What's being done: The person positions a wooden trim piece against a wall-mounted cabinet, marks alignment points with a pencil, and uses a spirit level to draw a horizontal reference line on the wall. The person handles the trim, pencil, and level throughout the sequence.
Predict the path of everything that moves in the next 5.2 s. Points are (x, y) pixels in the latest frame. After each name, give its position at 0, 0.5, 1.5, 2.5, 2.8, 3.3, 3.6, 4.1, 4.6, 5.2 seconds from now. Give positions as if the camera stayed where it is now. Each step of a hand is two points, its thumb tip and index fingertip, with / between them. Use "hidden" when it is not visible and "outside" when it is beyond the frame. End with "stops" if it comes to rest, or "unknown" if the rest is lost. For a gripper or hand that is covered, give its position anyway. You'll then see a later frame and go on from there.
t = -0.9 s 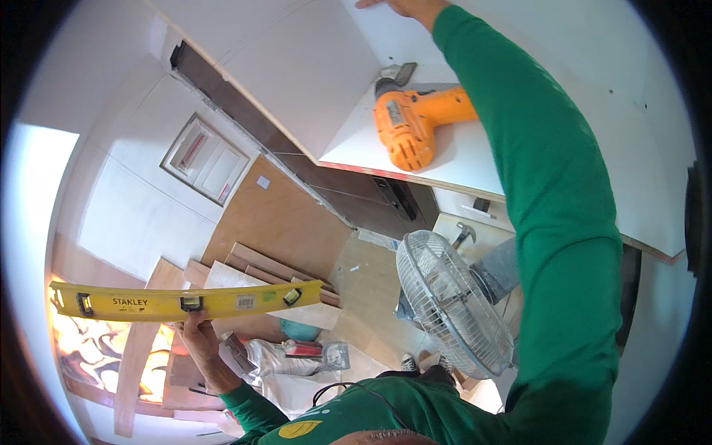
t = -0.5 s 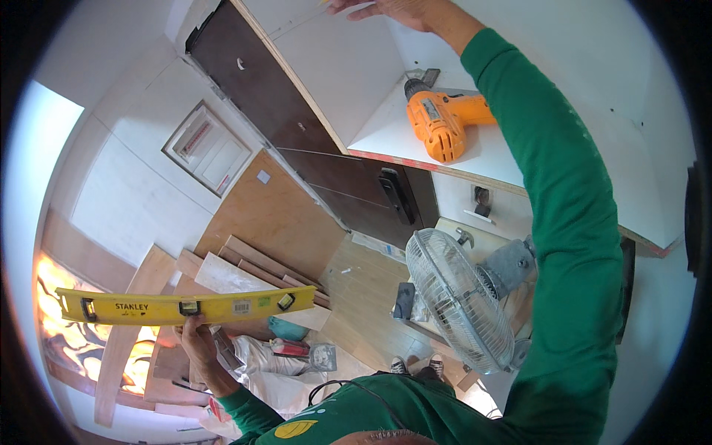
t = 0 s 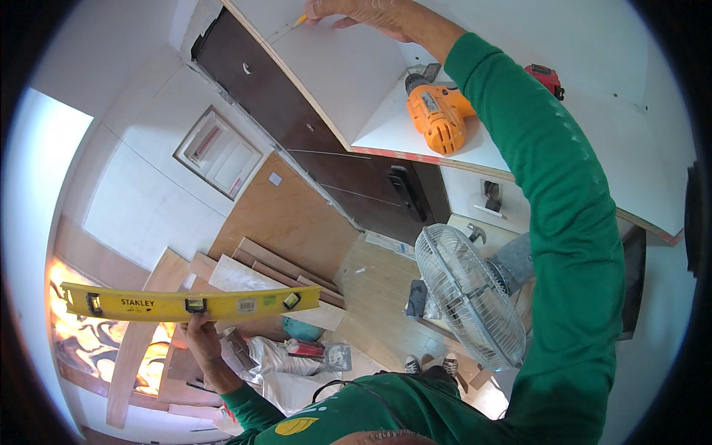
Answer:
yellow Stanley spirit level: (194, 305) (196, 304) (198, 309) (188, 286) (191, 289) (146, 153) (204, 72) (224, 54) (210, 57) (210, 58)
yellow pencil: (301, 19) (297, 20) (293, 22) (632, 50) (602, 82) (598, 69) (581, 56) (580, 55) (580, 50) hidden
left hand: (201, 312)/(197, 306) (202, 311)/(198, 307) (204, 315)/(200, 315) (192, 297)/(183, 283) (197, 298)/(181, 284) (178, 126)/(167, 118) (241, 49)/(230, 46) (259, 35)/(247, 35) stops
right hand: (308, 12)/(310, 13) (305, 13)/(309, 16) (299, 14)/(305, 18) (590, 17)/(586, 22) (583, 56)/(580, 51) (582, 51)/(580, 47) (573, 47)/(570, 44) (566, 47)/(564, 50) (559, 42)/(553, 52) outside

